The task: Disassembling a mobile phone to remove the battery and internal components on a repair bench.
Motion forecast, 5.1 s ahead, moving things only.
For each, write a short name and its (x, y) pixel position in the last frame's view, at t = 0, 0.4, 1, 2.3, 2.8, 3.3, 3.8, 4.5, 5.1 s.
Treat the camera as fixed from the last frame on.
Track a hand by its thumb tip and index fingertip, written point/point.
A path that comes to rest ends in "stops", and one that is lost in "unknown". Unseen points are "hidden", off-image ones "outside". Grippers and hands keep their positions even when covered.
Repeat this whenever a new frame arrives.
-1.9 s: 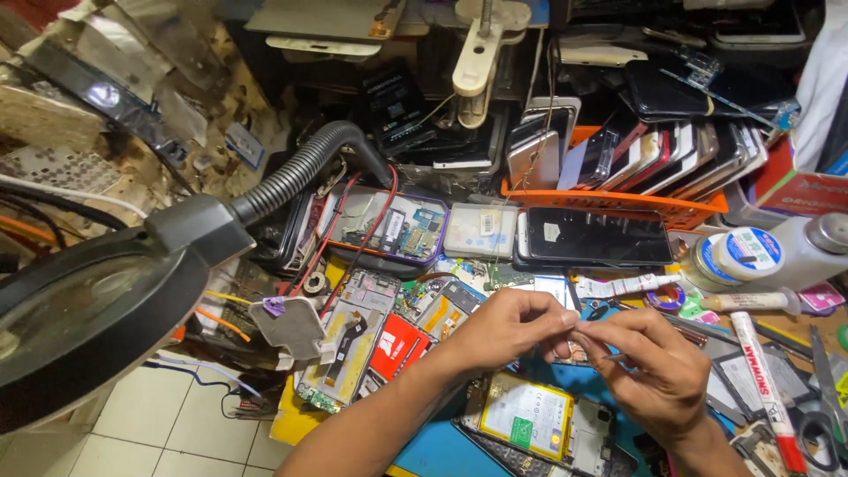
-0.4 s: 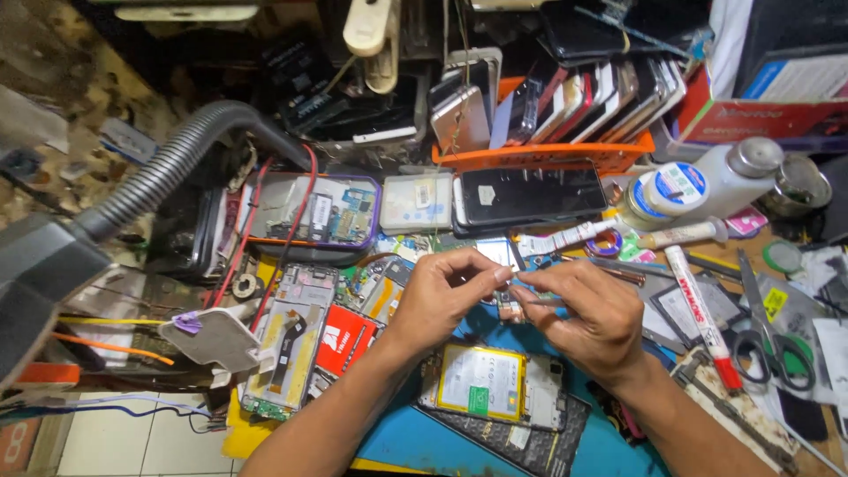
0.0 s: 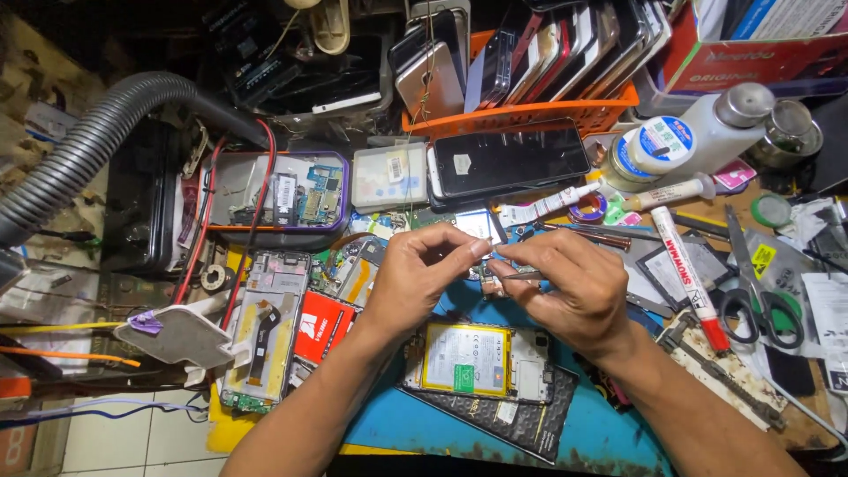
opened phone with yellow-edged battery: (477, 362) (477, 362) (477, 362) (477, 362) (483, 361) (484, 362) (491, 376) (479, 317) (503, 215)
metal tweezers: (522, 272) (520, 273) (523, 265) (550, 249) (560, 233) (562, 234) (545, 256) (549, 268) (648, 210)
left hand: (486, 241)/(490, 248) (483, 241)/(487, 249) (480, 237)/(485, 243) (496, 267)/(500, 250) (490, 384)/(471, 310) (490, 382)/(477, 308) (497, 375)/(472, 340) (484, 308)/(475, 264) (506, 256)/(517, 244)
right hand: (496, 260)/(497, 252) (494, 258)/(496, 249) (493, 258)/(493, 248) (507, 248)/(505, 240) (517, 242)/(514, 237) (519, 242)/(517, 238) (512, 279)/(509, 281) (514, 292)/(509, 295) (575, 199)/(564, 202)

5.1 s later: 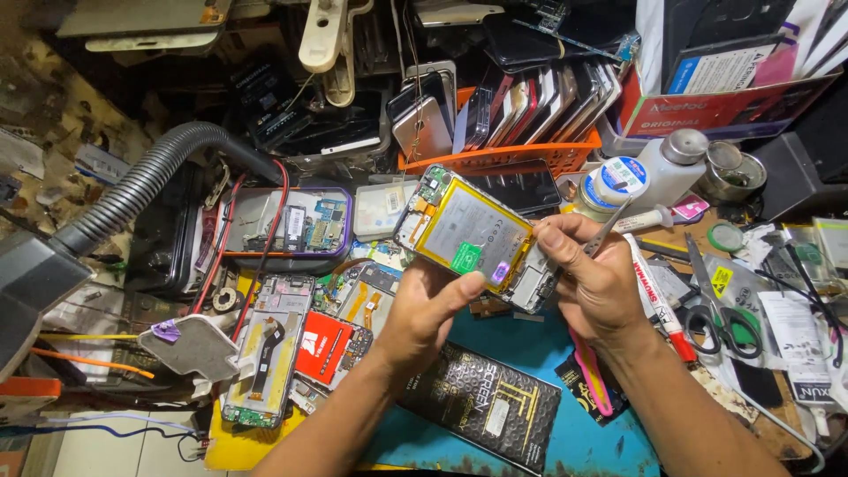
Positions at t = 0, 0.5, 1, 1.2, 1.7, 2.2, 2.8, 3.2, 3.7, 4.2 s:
opened phone with yellow-edged battery: (478, 238) (476, 242) (437, 228) (442, 240) (440, 241) (443, 247) (440, 236) (454, 244) (438, 236) (418, 229)
metal tweezers: (600, 235) (591, 235) (592, 240) (590, 228) (558, 235) (547, 245) (540, 249) (536, 256) (515, 257) (496, 253)
tiny silver phone component: hidden hidden (516, 236) (512, 238) (498, 253) (497, 264) hidden hidden hidden hidden
left hand: (480, 271)/(491, 263) (497, 254)/(512, 238) (463, 248)/(473, 210) (455, 261)/(461, 218) (469, 277)/(461, 207) (468, 284)/(472, 255) (484, 278)/(479, 248) (487, 283)/(488, 261) (475, 265)/(473, 245) (454, 251)/(448, 226)
right hand: (540, 227)/(532, 230) (526, 226)/(525, 227) (526, 231)/(527, 229) (527, 233)/(527, 226) (506, 254)/(510, 254) (503, 266)/(507, 267) (493, 267)/(491, 262) (491, 268)/(489, 260) (488, 259)/(487, 228) (491, 256)/(484, 240)

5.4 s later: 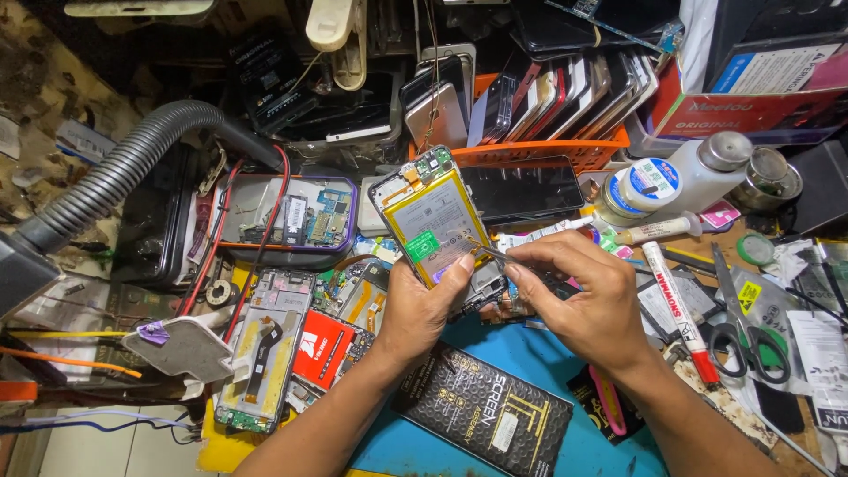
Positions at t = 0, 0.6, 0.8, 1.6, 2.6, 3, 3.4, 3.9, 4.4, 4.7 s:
metal tweezers: (517, 261) (521, 270) (523, 268) (518, 267) (512, 267) (512, 267) (512, 268) (501, 272) stops
left hand: (470, 256)/(470, 229) (472, 255)/(471, 229) (469, 254)/(470, 227) (476, 262)/(458, 229) (480, 266)/(458, 226) stops

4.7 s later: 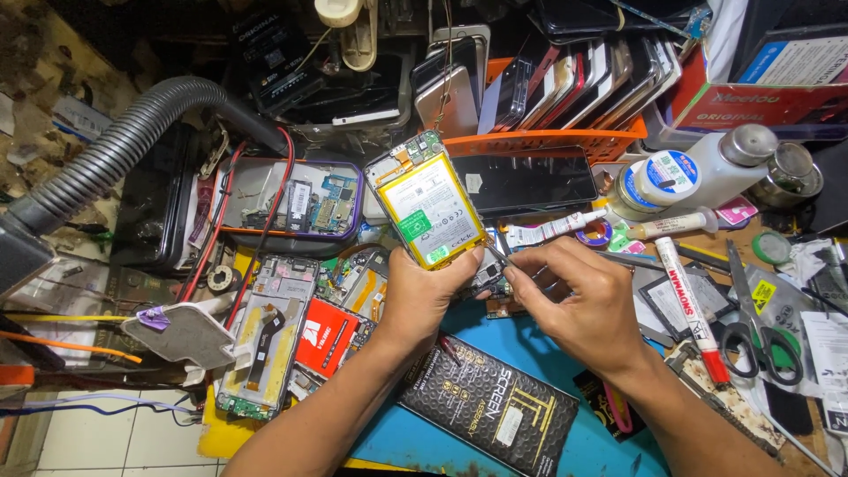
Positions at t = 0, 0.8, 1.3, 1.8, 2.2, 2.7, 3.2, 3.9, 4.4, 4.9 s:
opened phone with yellow-edged battery: (436, 216) (437, 217) (437, 217) (437, 218) (435, 216) (435, 214) (513, 239) (533, 327) (525, 323) (524, 322)
metal tweezers: (510, 266) (513, 267) (512, 268) (510, 268) (509, 267) (559, 254) (635, 220) (590, 256) (575, 258) (572, 259)
left hand: (497, 258)/(468, 220) (496, 258)/(465, 222) (497, 258)/(470, 222) (495, 258)/(467, 220) (497, 259)/(468, 222) (492, 255)/(465, 220) (439, 244)/(468, 216) (531, 308)/(533, 286) (523, 303)/(527, 284) (524, 307)/(528, 287)
right hand: (511, 270)/(510, 258) (516, 268)/(515, 258) (517, 269)/(512, 259) (513, 271)/(512, 261) (509, 271)/(511, 261) (530, 258)/(526, 242) (590, 226)/(586, 216) (543, 283)/(539, 262) (534, 284)/(535, 269) (534, 284)/(546, 276)

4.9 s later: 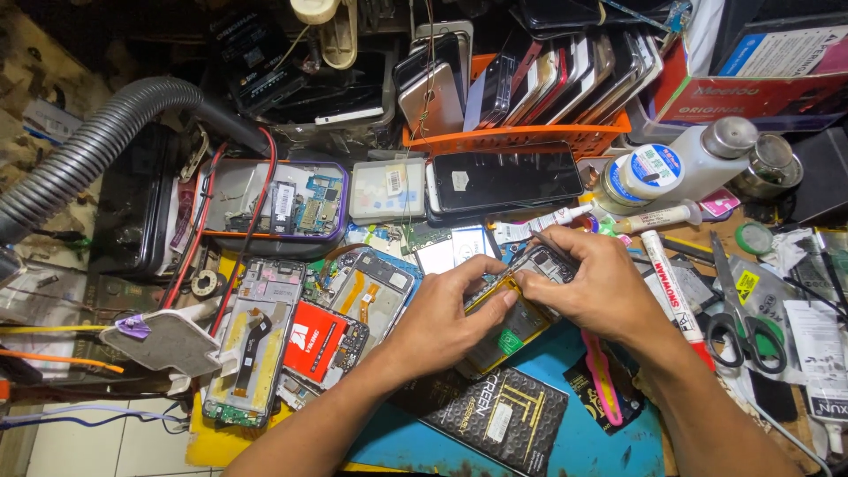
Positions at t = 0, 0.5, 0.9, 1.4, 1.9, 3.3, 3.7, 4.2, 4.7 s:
opened phone with yellow-edged battery: (507, 313) (499, 310) (496, 312) (496, 312) (499, 313) (503, 311) (495, 311) (453, 318) (445, 334)
metal tweezers: (554, 249) (551, 244) (552, 253) (551, 255) (547, 249) (546, 250) (549, 243) (515, 260) (518, 265)
left hand: (506, 298)/(511, 278) (495, 276)/(498, 260) (492, 266)/(488, 263) (487, 265)/(483, 267) (494, 270)/(497, 257) (504, 294)/(509, 270) (496, 286)/(503, 263) (459, 281)/(471, 268) (462, 306)/(464, 298)
right hand: (517, 275)/(528, 267) (515, 264)/(508, 244) (518, 265)/(507, 237) (518, 264)/(507, 236) (505, 276)/(511, 244) (508, 282)/(519, 257) (515, 268)/(521, 232) (519, 271)/(500, 245) (518, 271)/(521, 260)

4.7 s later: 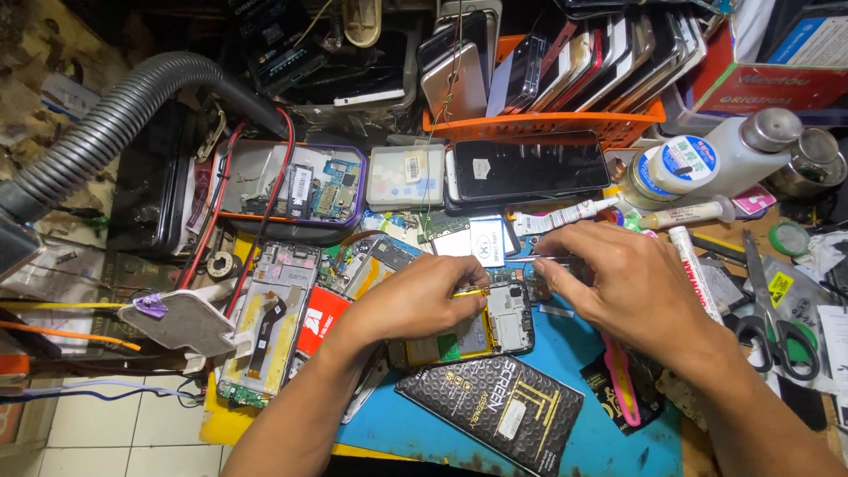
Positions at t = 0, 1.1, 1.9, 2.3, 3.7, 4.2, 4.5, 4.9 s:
metal tweezers: (541, 258) (524, 287) (527, 291) (527, 292) (525, 291) (525, 285) (522, 287) (518, 287)
right hand: (541, 265)/(544, 254) (524, 292)/(527, 285) (531, 291)/(530, 287) (528, 291)/(529, 289) (525, 289)/(526, 287) (527, 288)/(526, 280) (522, 289)/(528, 282) (518, 290)/(526, 283)

